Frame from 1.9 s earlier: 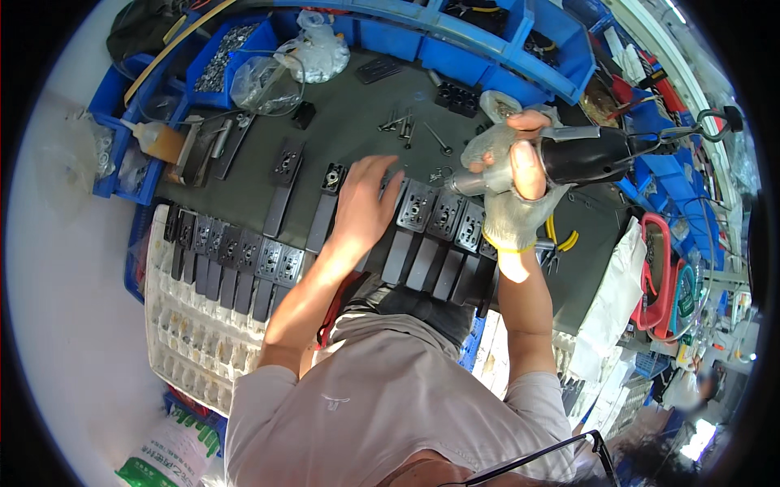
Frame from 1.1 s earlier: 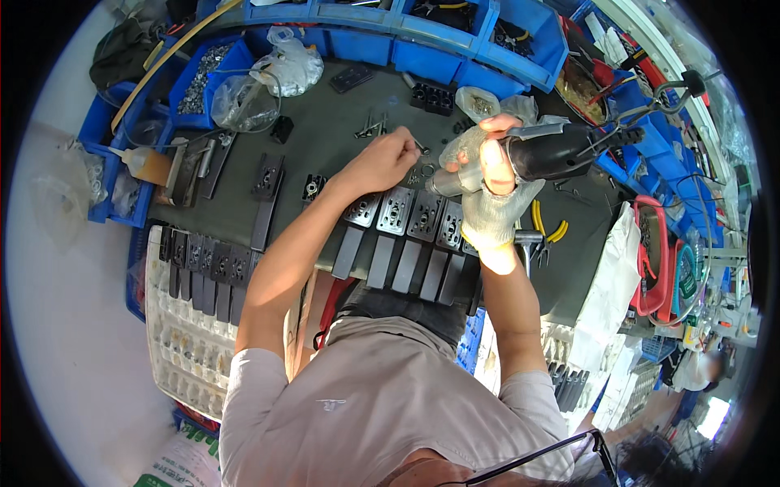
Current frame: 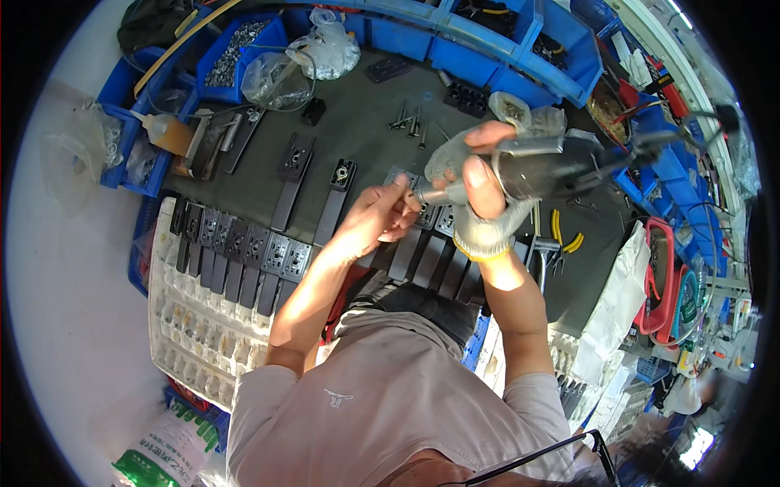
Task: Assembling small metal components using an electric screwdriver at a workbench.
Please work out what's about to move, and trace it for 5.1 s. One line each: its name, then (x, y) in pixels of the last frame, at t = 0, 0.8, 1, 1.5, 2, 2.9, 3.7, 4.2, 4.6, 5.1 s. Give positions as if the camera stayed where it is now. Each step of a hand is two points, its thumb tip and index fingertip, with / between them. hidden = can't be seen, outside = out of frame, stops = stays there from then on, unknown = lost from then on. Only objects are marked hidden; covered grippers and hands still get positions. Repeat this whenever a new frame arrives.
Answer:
electric screwdriver: (518, 174) (450, 135) (446, 137) (444, 140) (558, 195) (553, 204) (557, 213) (571, 196) (578, 201) (553, 172)
dark metal window handle: (335, 201) (335, 201) (335, 201) (335, 201) (335, 201) (337, 195) (341, 194) (338, 185) stops
dark metal window handle: (395, 189) (389, 218) (389, 216) (389, 215) (381, 223) stops
dark perforated cover plate: (386, 67) (386, 67) (386, 67) (386, 67) (390, 66) (346, 168) (349, 167) (342, 171) stops
left hand: (398, 179)/(405, 202) (407, 217)/(381, 179) (407, 216)/(380, 178) (407, 213)/(380, 178) (393, 81)/(381, 63) (357, 179)/(329, 165) (364, 172)/(333, 169) (419, 161)/(418, 152) (440, 172)/(441, 162) (416, 171)/(421, 160)
right hand: (457, 161)/(471, 136) (404, 138)/(414, 127) (400, 144)/(410, 133) (397, 144)/(410, 129) (512, 184)/(526, 154) (505, 200)/(509, 168) (519, 212)/(525, 177) (528, 190)/(539, 164) (541, 187)/(544, 164) (496, 155)/(515, 130)

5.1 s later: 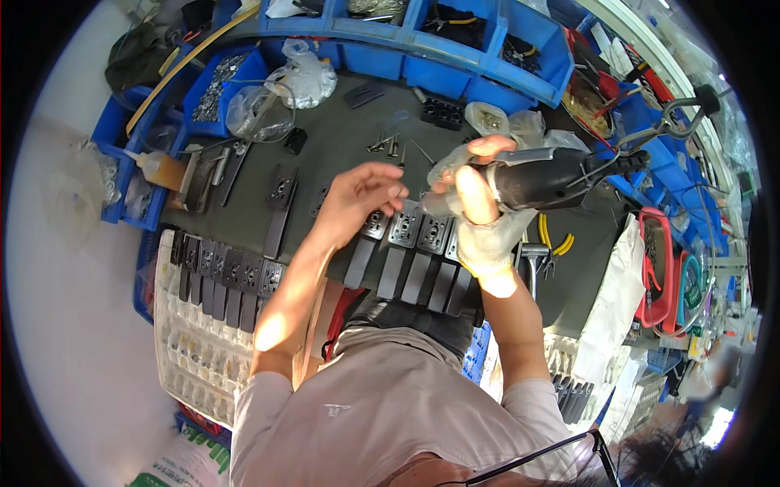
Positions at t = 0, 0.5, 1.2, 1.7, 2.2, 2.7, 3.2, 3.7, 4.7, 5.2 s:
electric screwdriver: (518, 183) (454, 184) (422, 183) (350, 144) (313, 142) (315, 144) (314, 148) (481, 122) (502, 148) (461, 147)
dark metal window handle: (322, 207) (322, 207) (322, 207) (322, 207) (326, 222) (329, 224) (331, 228) (329, 223) (325, 211) (325, 211)
dark perforated cover plate: (324, 200) (324, 200) (324, 200) (324, 200) (330, 210) (332, 213) (334, 217) (332, 211) (329, 195) (329, 195)
left hand: (397, 191)/(402, 180) (358, 217)/(371, 207) (353, 215)/(364, 211) (331, 226)/(331, 219) (350, 219)/(318, 200) (346, 223)/(323, 206) (349, 224)/(322, 205) (369, 191)/(363, 174) (409, 161)/(400, 161) (365, 176)/(372, 186)
right hand: (458, 173)/(477, 146) (387, 192)/(399, 155) (362, 189)/(378, 156) (300, 160)/(314, 130) (279, 163)/(285, 148) (280, 168)/(286, 152) (281, 170)/(286, 152) (431, 106)/(440, 88) (455, 133)/(470, 115) (411, 132)/(433, 110)

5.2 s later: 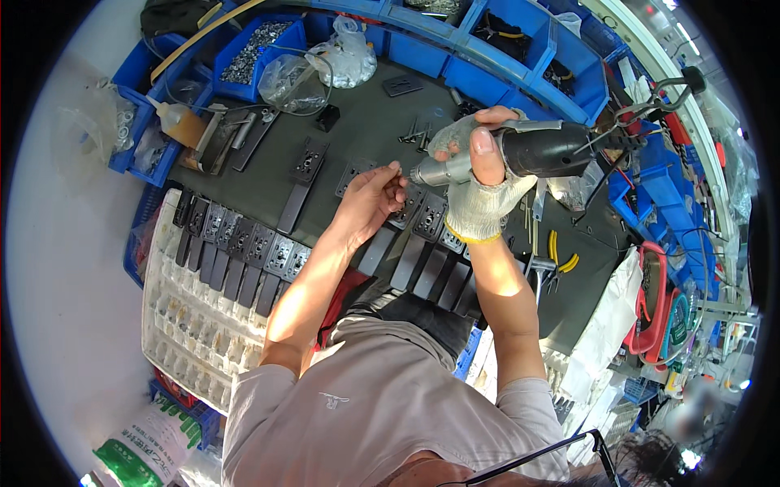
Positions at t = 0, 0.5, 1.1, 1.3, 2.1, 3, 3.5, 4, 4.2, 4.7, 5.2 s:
electric screwdriver: (514, 152) (492, 149) (391, 106) (388, 105) (383, 113) (678, 281) (674, 312) (650, 284) (642, 285) (639, 270) (637, 263)
dark metal window handle: (347, 192) (347, 192) (347, 203) (351, 202) (352, 206) (339, 200) (335, 196) (330, 194) (336, 209) (333, 209) (355, 201)
dark perforated cover plate: (353, 178) (353, 178) (355, 183) (357, 183) (356, 187) (346, 180) (342, 178) (336, 179) (333, 173) (347, 169) (366, 176)
left hand: (394, 164)/(400, 175) (387, 174)/(396, 190) (367, 202)/(336, 174) (372, 198)/(342, 173) (369, 199)/(341, 177) (359, 188)/(332, 169) (352, 187)/(326, 167) (347, 189)/(326, 169) (330, 183)/(346, 183) (325, 183)/(362, 183) (357, 208)/(342, 173)
right hand: (473, 129)/(492, 112) (452, 125)/(471, 110) (353, 111)/(362, 105) (352, 113)/(359, 109) (347, 125)/(358, 115) (668, 257)/(664, 263) (675, 291)/(666, 295) (637, 270)/(638, 274) (632, 278)/(634, 276) (626, 268)/(635, 265) (615, 289)/(622, 290)

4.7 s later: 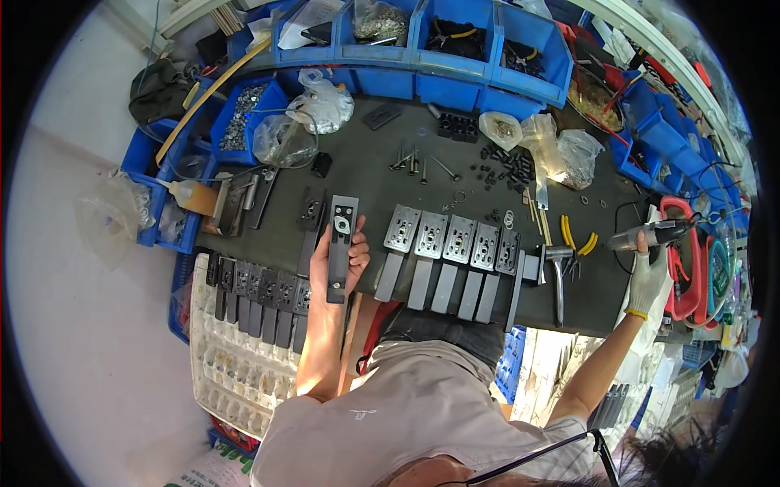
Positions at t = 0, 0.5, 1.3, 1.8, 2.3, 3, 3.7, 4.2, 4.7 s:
dark metal window handle: (311, 229) (311, 229) (303, 244) (300, 213) (310, 260) (347, 272) (309, 229) (292, 222) (290, 226)
dark metal window handle: (340, 248) (360, 236) (361, 236) (361, 236) (361, 236) (361, 236) (361, 236) (361, 236) (363, 230)
dark perforated cover plate: (345, 209) (365, 211) stops
long metal pin: (445, 168) (445, 168) (445, 168) (445, 168) (445, 167) (330, 239) (283, 211) (276, 208) (270, 205)
left hand: (329, 226)/(364, 218) (366, 242)/(344, 213) (291, 211)/(312, 212) (310, 203)/(288, 190) (290, 233)/(316, 240) (327, 240)/(355, 241) (303, 210)/(313, 220) (285, 211)/(274, 212) (376, 219)/(349, 196)
right hand: (644, 234)/(654, 228) (639, 259)/(647, 258) (568, 254)/(575, 248) (492, 212)/(501, 204) (449, 170)/(459, 163) (348, 255)/(352, 238) (394, 256)/(393, 233) (403, 170)/(403, 162) (402, 142)/(409, 138)

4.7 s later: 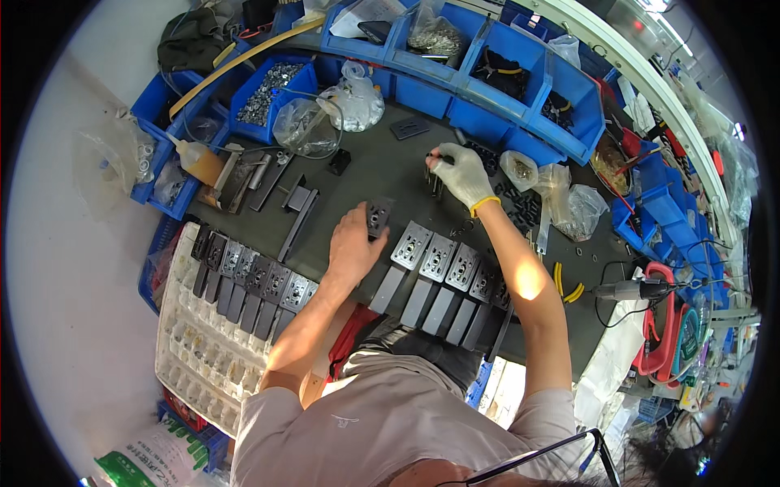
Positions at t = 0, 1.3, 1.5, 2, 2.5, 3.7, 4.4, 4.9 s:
dark metal window handle: (372, 236) (356, 252) (345, 232) (344, 219) (334, 216) stops
dark metal window handle: (400, 268) (400, 268) (400, 268) (400, 268) (400, 268) (372, 275) (381, 254) (383, 222)
dark perforated cover plate: (378, 217) (356, 211) (350, 202) (339, 193) (331, 190) stops
long metal pin: (431, 162) (364, 224) (327, 199) (325, 189) hidden (320, 188) stops
long metal pin: hidden (412, 187) (412, 187) (412, 187) (414, 183) (388, 244) (366, 218) (366, 188)
left hand: (386, 228)/(364, 200) (346, 217)/(368, 229) (350, 207)/(348, 214) (340, 196)/(333, 196) (368, 236)/(360, 203) (372, 238)/(398, 239) (385, 220)/(395, 234) (385, 197)/(375, 201)
right hand: (430, 160)/(436, 157) (383, 241)/(384, 220) (411, 224)/(413, 208) (436, 219)/(440, 206) (426, 190)/(418, 185) (409, 259)/(407, 236) (423, 257)/(423, 233) (452, 217)/(456, 206)

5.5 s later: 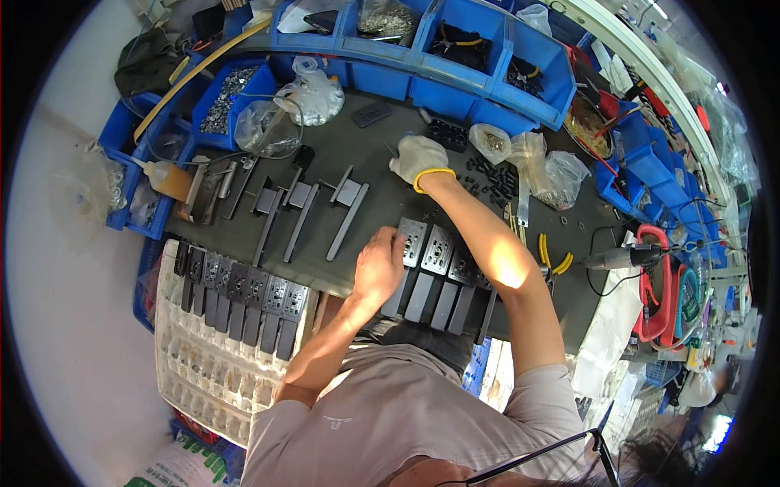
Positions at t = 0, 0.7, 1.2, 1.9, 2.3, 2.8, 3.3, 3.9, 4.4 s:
dark metal window handle: (403, 267) (375, 289) (371, 285) (372, 289) (383, 290) (389, 219) (380, 217) (371, 219) (369, 213)
long metal pin: (395, 151) (393, 173) (387, 255) (380, 258) (390, 263) (385, 173) (360, 172) hidden hidden
left hand: (402, 238)/(395, 235) (358, 258)/(375, 255) (367, 250)/(380, 250) (353, 230)/(389, 243) (362, 235)/(398, 243) (415, 179)/(391, 197) (389, 173)/(366, 185) (377, 177)/(356, 191) (364, 185)/(352, 184)
right hand: (397, 161)/(408, 157) (392, 180)/(404, 176) (410, 270)/(416, 261) (398, 284)/(397, 261) (398, 297)/(404, 274) (421, 284)/(425, 262) (428, 295)/(432, 273) (435, 309)/(440, 289) (435, 317)/(439, 299)

